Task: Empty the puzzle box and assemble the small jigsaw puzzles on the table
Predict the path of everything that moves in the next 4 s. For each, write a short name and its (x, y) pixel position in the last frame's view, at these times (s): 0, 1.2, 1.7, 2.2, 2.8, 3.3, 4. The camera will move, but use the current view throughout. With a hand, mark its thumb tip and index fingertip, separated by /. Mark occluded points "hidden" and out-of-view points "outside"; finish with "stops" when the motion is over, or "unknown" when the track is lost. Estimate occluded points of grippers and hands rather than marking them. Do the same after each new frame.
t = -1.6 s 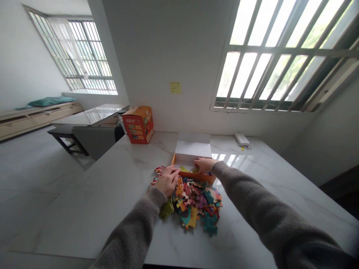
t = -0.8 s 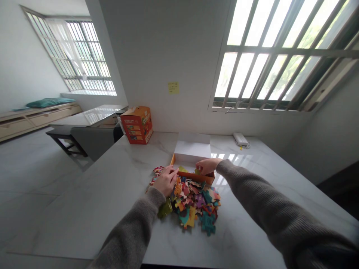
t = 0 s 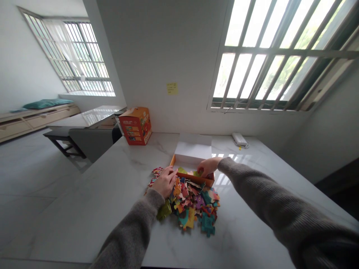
green-backed puzzle piece: hidden hidden (187, 170) (176, 175) hidden hidden hidden
handful of orange and dark puzzle pieces: hidden hidden hidden hidden (185, 170) (186, 170) (191, 162)
right hand: (202, 179)/(198, 176) (204, 176)/(198, 170) (198, 169)/(198, 168) (192, 177)/(188, 175) (185, 174)/(186, 166) (185, 175)/(185, 167) (187, 162)/(187, 164)

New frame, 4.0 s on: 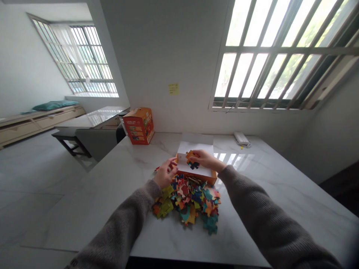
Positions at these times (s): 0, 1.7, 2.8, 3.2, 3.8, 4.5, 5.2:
orange puzzle box: (196, 167) (195, 158) (193, 152) (190, 156) stops
left hand: (178, 168)/(179, 160) (175, 149)/(177, 149) (181, 153)/(177, 142) (180, 151)/(176, 144) (180, 150)/(178, 141) stops

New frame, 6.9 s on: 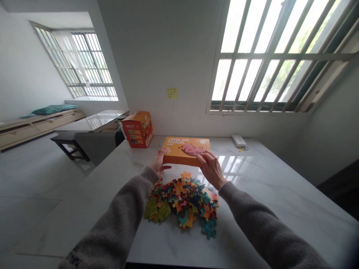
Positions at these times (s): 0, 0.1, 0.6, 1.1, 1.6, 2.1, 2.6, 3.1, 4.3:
orange puzzle box: (186, 151) (184, 151) (147, 147) (139, 149) (125, 145) (109, 141) (114, 136) stops
left hand: (168, 149)/(167, 149) (168, 149)/(168, 151) (142, 148)/(130, 144) (144, 161)/(132, 155) (132, 160)/(121, 156) (117, 155)/(104, 153) (121, 152)/(108, 149) (121, 158)/(115, 154) (181, 191)/(182, 177)
right hand: (204, 162)/(196, 155) (203, 163)/(195, 156) (207, 168)/(206, 158) (207, 171)/(206, 162) (206, 173)/(205, 164) (205, 173)/(205, 164) (205, 173)/(204, 164) (205, 173)/(205, 164) (183, 189)/(179, 180)

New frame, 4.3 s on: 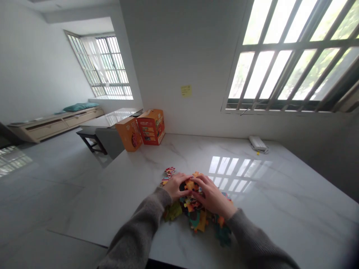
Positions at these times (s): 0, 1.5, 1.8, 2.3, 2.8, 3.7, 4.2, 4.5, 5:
pile of colorful puzzle pieces: (195, 203) (200, 186) (201, 180) (201, 178) (200, 173) stops
yellow and purple puzzle piece: hidden hidden hidden hidden hidden (190, 186) (193, 188) (186, 185) (152, 187)
left hand: (192, 192)/(194, 177) (193, 191)/(194, 174) (191, 181)/(193, 168) (185, 195)/(181, 173) (173, 188)/(175, 174) (190, 177)/(187, 182) (194, 185)/(193, 180) (186, 182)/(184, 178) (158, 177)/(159, 177)
right hand: (195, 191)/(191, 180) (205, 206)/(199, 188) (207, 191)/(201, 179) (198, 194)/(196, 180) (192, 203)/(187, 187) (196, 186)/(199, 191) (199, 184)/(200, 190) (202, 183)/(200, 186) (204, 186)/(200, 187)

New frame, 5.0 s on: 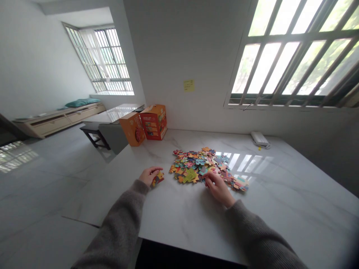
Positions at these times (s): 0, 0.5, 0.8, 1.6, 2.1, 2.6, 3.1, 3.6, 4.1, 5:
orange multicolored puzzle piece: hidden hidden hidden (193, 177) (164, 166) (150, 174) (151, 175) (153, 176) (153, 176) hidden
yellow and red striped puzzle piece: hidden hidden hidden hidden hidden hidden (173, 172) (195, 177) (193, 179) (153, 176)
left hand: (163, 170)/(163, 169) (165, 170)/(167, 167) (185, 177)/(184, 166) (188, 171)/(188, 165) (171, 167)/(166, 164) (154, 173)/(154, 170) (171, 178)/(171, 171) (199, 182)/(198, 171) (191, 171)/(187, 174) (150, 172)/(148, 170)
right hand: (207, 178)/(203, 179) (205, 178)/(201, 176) (205, 179)/(201, 177) (199, 176)/(203, 184) (199, 178)/(197, 180) (199, 178)/(195, 177) (199, 178)/(196, 177) (204, 174)/(206, 180) (199, 178)/(199, 188) (201, 184)/(197, 183)

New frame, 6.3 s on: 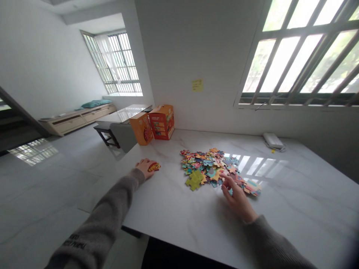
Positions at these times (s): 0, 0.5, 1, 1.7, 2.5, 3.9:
teal puzzle piece with green back: (195, 180) (195, 180) (199, 177) (213, 176) (262, 177) (263, 177)
left hand: (153, 171)/(156, 163) (160, 164)/(160, 156) (194, 185)/(193, 176) (203, 172)/(200, 178) (205, 176)/(205, 178) (209, 176)/(210, 172)
right hand: (223, 186)/(220, 176) (222, 185)/(218, 175) (214, 187)/(208, 181) (219, 177)/(216, 184) (268, 178)/(270, 176) (221, 179)/(220, 183)

